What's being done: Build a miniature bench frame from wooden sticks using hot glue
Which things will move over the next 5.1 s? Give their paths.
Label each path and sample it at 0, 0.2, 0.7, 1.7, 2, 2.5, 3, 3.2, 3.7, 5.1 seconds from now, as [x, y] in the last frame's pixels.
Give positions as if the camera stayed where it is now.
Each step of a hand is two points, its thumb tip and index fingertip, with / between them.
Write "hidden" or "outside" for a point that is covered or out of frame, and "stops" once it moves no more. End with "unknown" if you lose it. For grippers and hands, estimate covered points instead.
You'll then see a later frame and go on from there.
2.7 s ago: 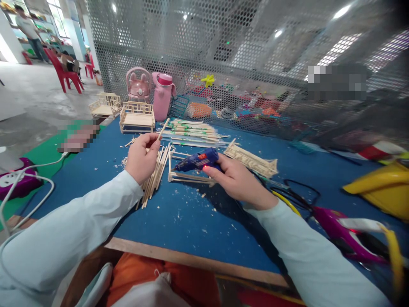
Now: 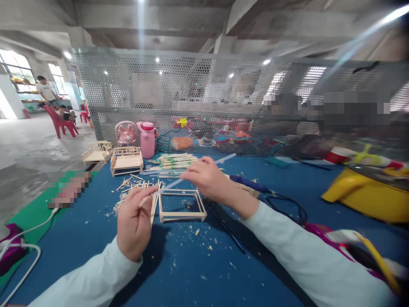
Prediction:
thin wooden stick: [144, 201] [174, 226] [162, 224] [159, 220] [163, 220] [151, 212] [158, 215] [159, 216] [158, 213] [165, 216]
translucent hot glue stick: [195, 171] [212, 189] [201, 214] [194, 228] [195, 228] [179, 203] [190, 213] [191, 216] [181, 215] [186, 221]
left hand: [150, 198]/[157, 190] [179, 220]/[184, 224] [179, 235]/[178, 244] [182, 232]/[183, 238] [186, 234]/[187, 239] [179, 210]/[181, 211] [186, 224]/[186, 224] [185, 225]/[186, 225] [184, 216]/[181, 224] [190, 224]/[189, 236]
right hand: [188, 176]/[181, 179] [201, 198]/[189, 200] [231, 206]/[221, 208] [211, 226]/[202, 229] [211, 217]/[203, 226] [213, 204]/[205, 210] [201, 200]/[203, 220] [205, 206]/[202, 221] [196, 221]/[190, 225] [194, 216]/[193, 224]

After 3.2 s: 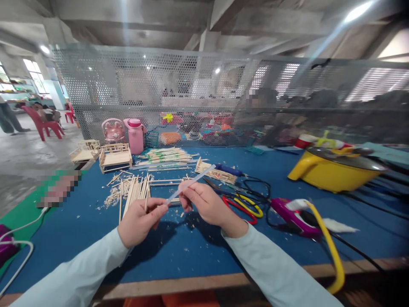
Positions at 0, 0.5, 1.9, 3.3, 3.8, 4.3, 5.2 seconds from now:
translucent hot glue stick: [173, 197] [165, 198] [169, 202] [161, 203] [166, 209] [153, 241] [164, 243]
red-handled scissors: [235, 205] [235, 205] [235, 205] hidden [197, 222] [205, 213] [233, 213]
left hand: [168, 205]/[171, 207] [167, 198]/[166, 206] [172, 204]/[173, 215] [169, 201]/[169, 196] [172, 206]/[169, 215] [171, 204]/[168, 211] [163, 194]/[158, 194]
right hand: [183, 187]/[183, 201] [178, 202]/[173, 205] [176, 197]/[175, 204] unknown

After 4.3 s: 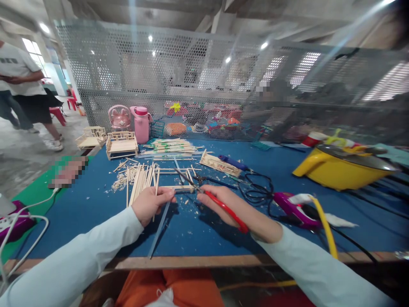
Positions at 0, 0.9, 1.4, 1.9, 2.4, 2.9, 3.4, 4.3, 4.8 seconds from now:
blue hot glue gun: [233, 162] [229, 160] [225, 151] [194, 164] [197, 164] [199, 165] [208, 158] [193, 160] [195, 160]
thin wooden stick: [157, 188] [152, 184] [162, 186] [167, 187] [153, 177] [175, 254] [169, 195] [165, 190] [164, 192]
translucent hot glue stick: [161, 223] [172, 225] [172, 221] [176, 216] [187, 195] [185, 204] [191, 211] [178, 217] [166, 221]
red-handled scissors: [214, 200] [241, 203] stops
left hand: [179, 191]/[175, 197] [173, 181]/[166, 181] [178, 180]/[175, 191] [188, 186]/[190, 190] [175, 177]/[173, 179] [182, 221]/[189, 218] [185, 197]/[186, 183] [185, 187]/[189, 187] [183, 189]/[190, 194]
right hand: [199, 197]/[208, 206] [224, 163]/[232, 158] [219, 156]/[221, 151] [198, 176]/[193, 159] [195, 173]/[195, 158] [193, 172]/[192, 166] [191, 178]/[196, 174] [194, 175]/[195, 155] [198, 177]/[205, 152]

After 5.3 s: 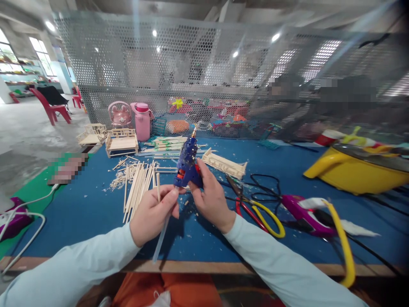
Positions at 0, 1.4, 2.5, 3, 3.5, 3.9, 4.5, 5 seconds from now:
blue hot glue gun: [189, 163] [195, 165] [252, 147] [231, 155] [209, 164] [177, 169] stops
thin wooden stick: [158, 191] [157, 191] [179, 164] [160, 156] [134, 147] [125, 170] [130, 168] [133, 166]
translucent hot glue stick: [164, 227] [170, 225] [273, 190] [273, 183] [272, 175] [223, 142] [214, 145] [214, 144]
left hand: [180, 188]/[182, 204] [183, 196]/[184, 204] [180, 159]/[181, 160] [171, 157]/[169, 158] [137, 141]/[141, 146] [133, 159]/[134, 163] [133, 161]/[139, 166] [135, 164]/[142, 164]
right hand: [193, 182]/[199, 157] [197, 184]/[206, 160] [233, 157]/[238, 159] unknown

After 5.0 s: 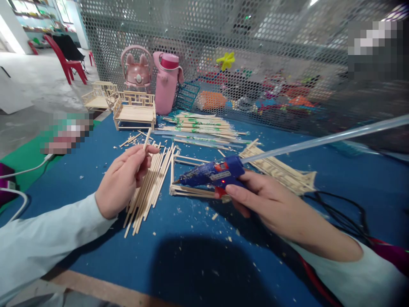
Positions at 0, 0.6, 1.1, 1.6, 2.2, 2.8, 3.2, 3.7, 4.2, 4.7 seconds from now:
blue hot glue gun: [213, 174] [214, 173] [283, 160] [271, 158] [272, 159] [273, 152] [278, 156] stops
thin wooden stick: [144, 149] [147, 150] [165, 167] [205, 189] [207, 191] [197, 189] [197, 189] [189, 187] [200, 190] [197, 188]
translucent hot glue stick: [326, 139] [326, 139] outside [245, 190] [244, 187] [251, 183] [253, 186] [263, 181] stops
left hand: [147, 150]/[158, 151] [148, 152]/[160, 151] [170, 169]/[177, 167] [212, 186]/[220, 191] [211, 192]/[216, 194] [202, 171]/[208, 165] [166, 160]/[165, 150] [165, 188]/[160, 182] [174, 193]/[162, 182] [171, 183]/[160, 177]
right hand: [223, 185]/[222, 197] [221, 183]/[226, 198] [288, 172]/[298, 207] [288, 166]/[280, 160] [280, 166]/[279, 157] [284, 163]/[281, 154] [292, 169]/[306, 144] [199, 199]/[188, 185] [232, 207]/[234, 195] [224, 202]/[224, 210]

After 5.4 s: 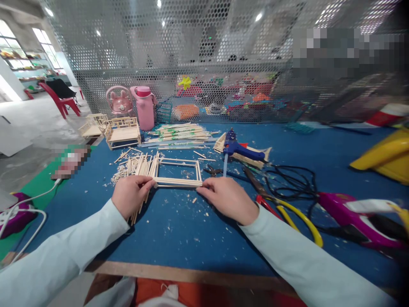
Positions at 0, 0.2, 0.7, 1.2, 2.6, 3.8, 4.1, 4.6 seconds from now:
thin wooden stick: hidden hidden hidden hidden hidden [176, 172] [178, 179] [179, 180]
left hand: [154, 180]/[154, 182] [154, 180]/[154, 182] [166, 184]/[168, 175] [168, 182]/[170, 183] unknown
right hand: [199, 186]/[202, 194] [199, 186]/[204, 195] [198, 187]/[197, 183] [197, 185]/[196, 186] [194, 183]/[191, 175] [211, 175]/[204, 177] [208, 178]/[200, 179] [208, 180]/[199, 181]

